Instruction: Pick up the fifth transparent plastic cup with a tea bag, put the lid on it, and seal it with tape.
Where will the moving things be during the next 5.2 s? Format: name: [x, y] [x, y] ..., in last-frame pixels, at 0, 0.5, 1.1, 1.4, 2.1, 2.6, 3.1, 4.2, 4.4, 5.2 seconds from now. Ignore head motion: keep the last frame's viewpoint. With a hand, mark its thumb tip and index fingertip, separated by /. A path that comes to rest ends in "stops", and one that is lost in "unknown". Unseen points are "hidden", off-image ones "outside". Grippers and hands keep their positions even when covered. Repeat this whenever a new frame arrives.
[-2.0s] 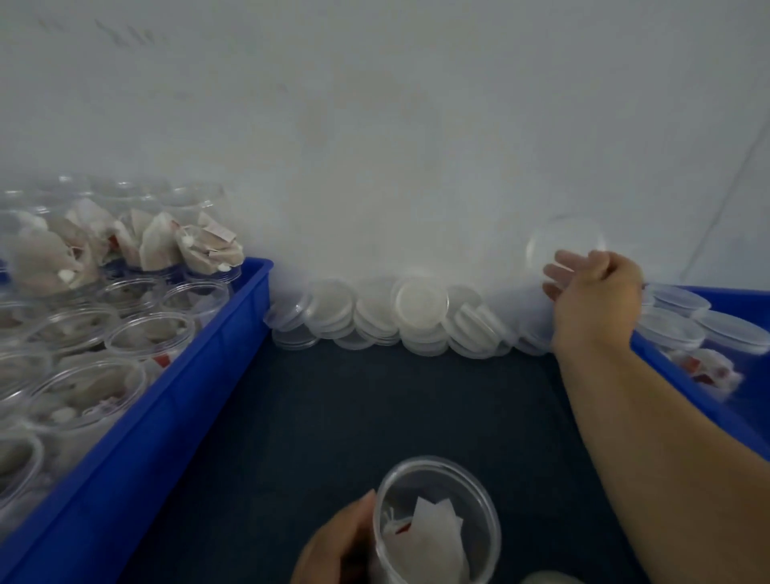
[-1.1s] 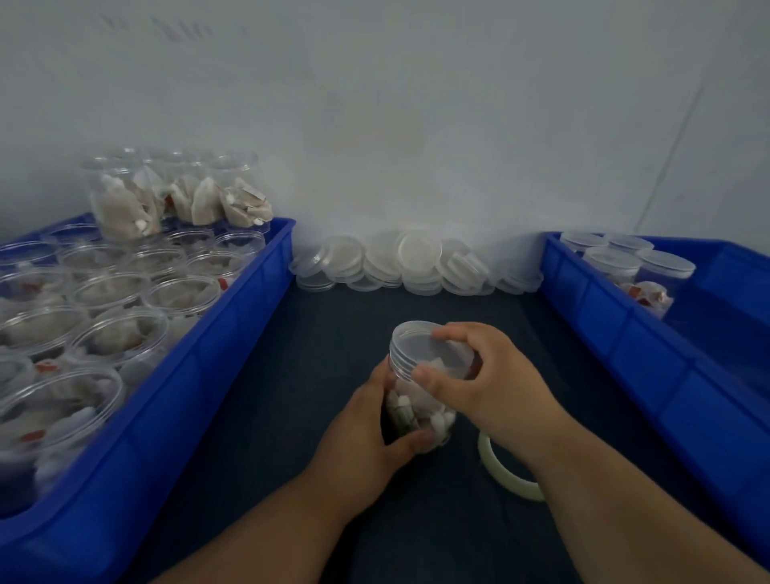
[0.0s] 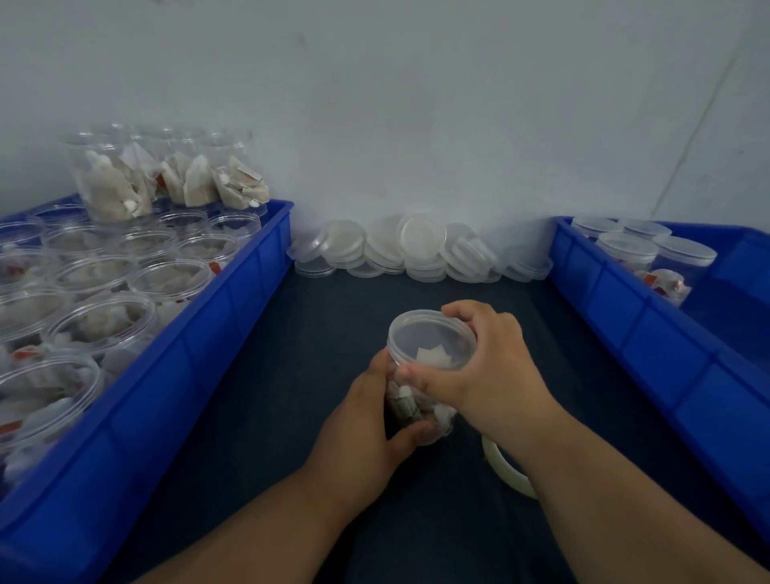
clear plastic cup with tea bags: [425, 383] [425, 386] [429, 385] [428, 392] [444, 397] [444, 397] [444, 397] [457, 445] [462, 453] [474, 494]
translucent round lid: [431, 340] [430, 342] [434, 344] [431, 347] [446, 357] [446, 357] [446, 357] [460, 355] [465, 358] [473, 386]
roll of clear tape: [521, 460] [521, 460] [521, 460] [528, 429] [495, 402] [512, 409] [517, 433] [537, 324] [540, 328] [548, 344]
left hand: [435, 424]/[417, 354] [430, 426]/[417, 359] [443, 437]/[420, 363] [439, 438]/[410, 353] [489, 452]/[480, 413] [490, 494]/[472, 488] [467, 466]/[478, 465] [543, 454]/[451, 337] [545, 454]/[453, 337] [575, 466]/[464, 358]
right hand: [396, 379]/[437, 302] [393, 377]/[439, 291] [515, 370]/[521, 344] [514, 455]/[539, 475] [493, 508]/[506, 486] [487, 507]/[492, 450] [505, 469]/[488, 447] [521, 390]/[512, 391] [518, 390]/[516, 397] [526, 401]/[533, 405]

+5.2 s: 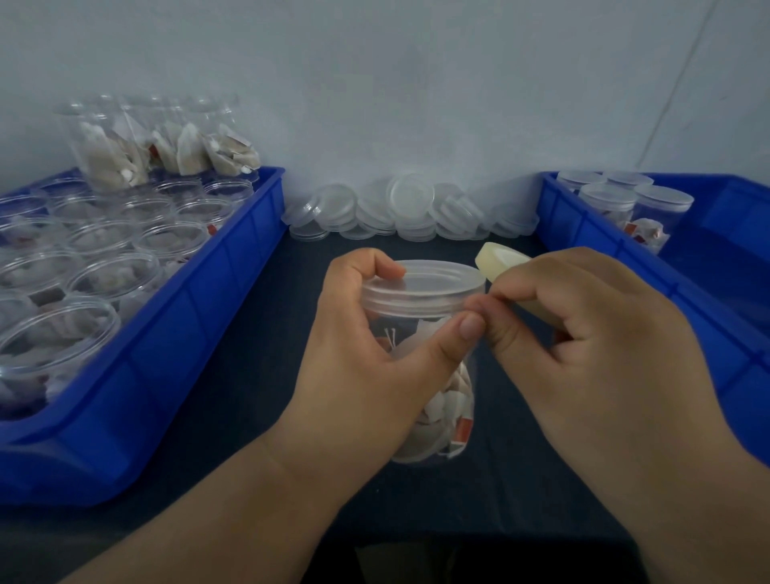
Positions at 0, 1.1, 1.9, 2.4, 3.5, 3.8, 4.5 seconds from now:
clear plastic cup with tea bags: [425, 367] [431, 393] [430, 408] [440, 419] [440, 419] [443, 414] [434, 413]
translucent round lid: [422, 283] [432, 302] [421, 300] [447, 317] [431, 307] [436, 307] [427, 308]
roll of clear tape: [521, 284] [544, 323] [541, 319] [563, 329] [556, 318] stops
left hand: [496, 332]/[419, 266] [464, 337]/[427, 285] [439, 316]/[416, 302] [461, 354]/[437, 299] [422, 292]/[461, 312] [420, 314]/[438, 302] [440, 329]/[451, 320]
right hand: [469, 299]/[481, 308] [489, 303]/[479, 320] [523, 306]/[502, 260] [520, 321]/[493, 253] [526, 302]/[498, 240] [514, 294]/[491, 246] [537, 291]/[518, 236]

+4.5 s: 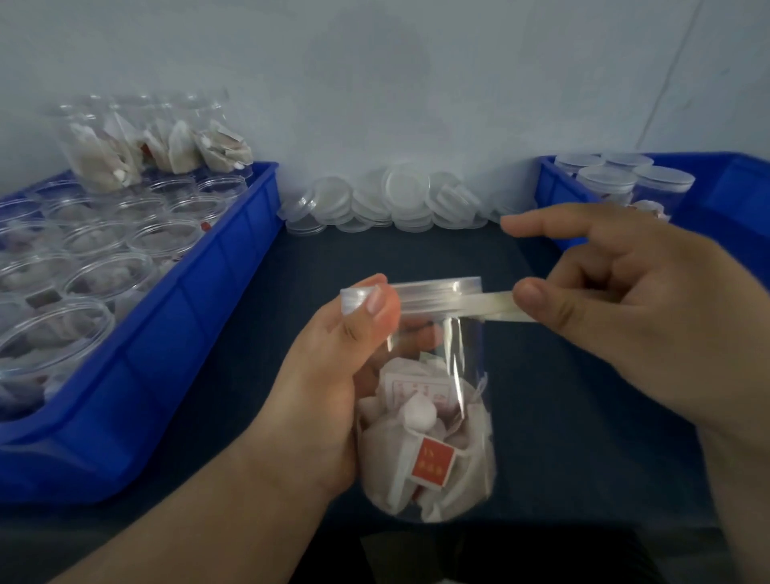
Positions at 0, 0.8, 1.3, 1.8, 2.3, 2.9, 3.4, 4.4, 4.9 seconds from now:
clear plastic cup with tea bags: [421, 401] [432, 370] [417, 394] [430, 377] [409, 392] [433, 415] [422, 368] [414, 386] [410, 393]
translucent round lid: [411, 295] [417, 284] [408, 289] [416, 276] [401, 301] [419, 298] [420, 287] [415, 292] [413, 308]
roll of clear tape: [541, 306] [530, 285] [538, 299] [524, 296] [513, 302] [546, 307] [526, 302] [528, 301] [520, 321]
left hand: [421, 315]/[438, 307] [449, 310]/[458, 268] [389, 281]/[444, 309] [386, 282]/[429, 301] [422, 298]/[433, 309] [401, 298]/[454, 315] [430, 338]/[390, 257] [424, 333]/[425, 277] [448, 353]/[390, 260]
right hand: [520, 274]/[502, 219] [465, 286]/[474, 220] [515, 291]/[489, 226] [485, 282]/[461, 235] [500, 300]/[471, 225] [510, 293]/[490, 232] [475, 290]/[473, 237] [488, 287]/[480, 236] [467, 325]/[475, 327]

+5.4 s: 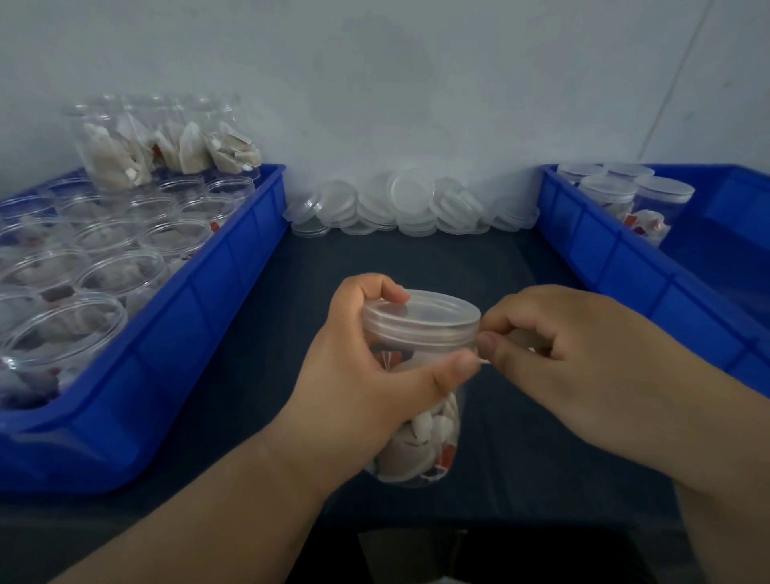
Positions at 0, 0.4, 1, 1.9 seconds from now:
clear plastic cup with tea bags: [416, 391] [404, 386] [417, 342] [416, 377]
translucent round lid: [421, 315] [402, 306] [426, 276] [404, 281]
roll of clear tape: [527, 342] [516, 327] [559, 255] [496, 379]
left hand: [475, 372]/[419, 293] [476, 340]/[395, 286] [491, 332]/[411, 256] [427, 274]/[408, 276]
right hand: [475, 346]/[468, 355] [462, 333]/[464, 351] [552, 245]/[551, 273] [427, 310]/[411, 199]

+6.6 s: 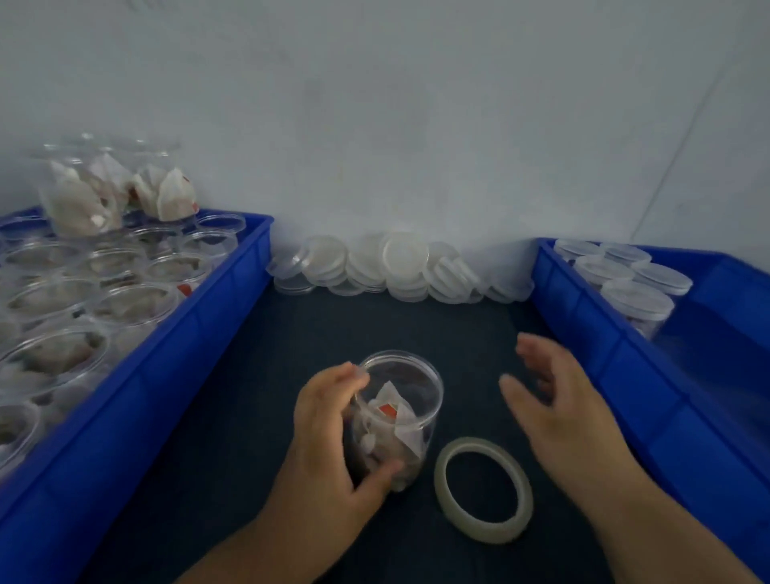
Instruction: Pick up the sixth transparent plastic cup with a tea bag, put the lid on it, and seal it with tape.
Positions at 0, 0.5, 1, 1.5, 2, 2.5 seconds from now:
clear plastic cup with tea bags: [392, 421] [395, 409] [398, 399] [402, 405] [392, 417] [386, 433]
translucent round lid: [510, 287] [510, 287] [486, 285] [487, 273] [519, 243] [462, 366]
right hand: [498, 376]/[515, 331] [491, 295]/[487, 268] [479, 291]/[484, 295] [492, 284]/[493, 289] [514, 270]/[509, 258] [461, 380]/[451, 346]

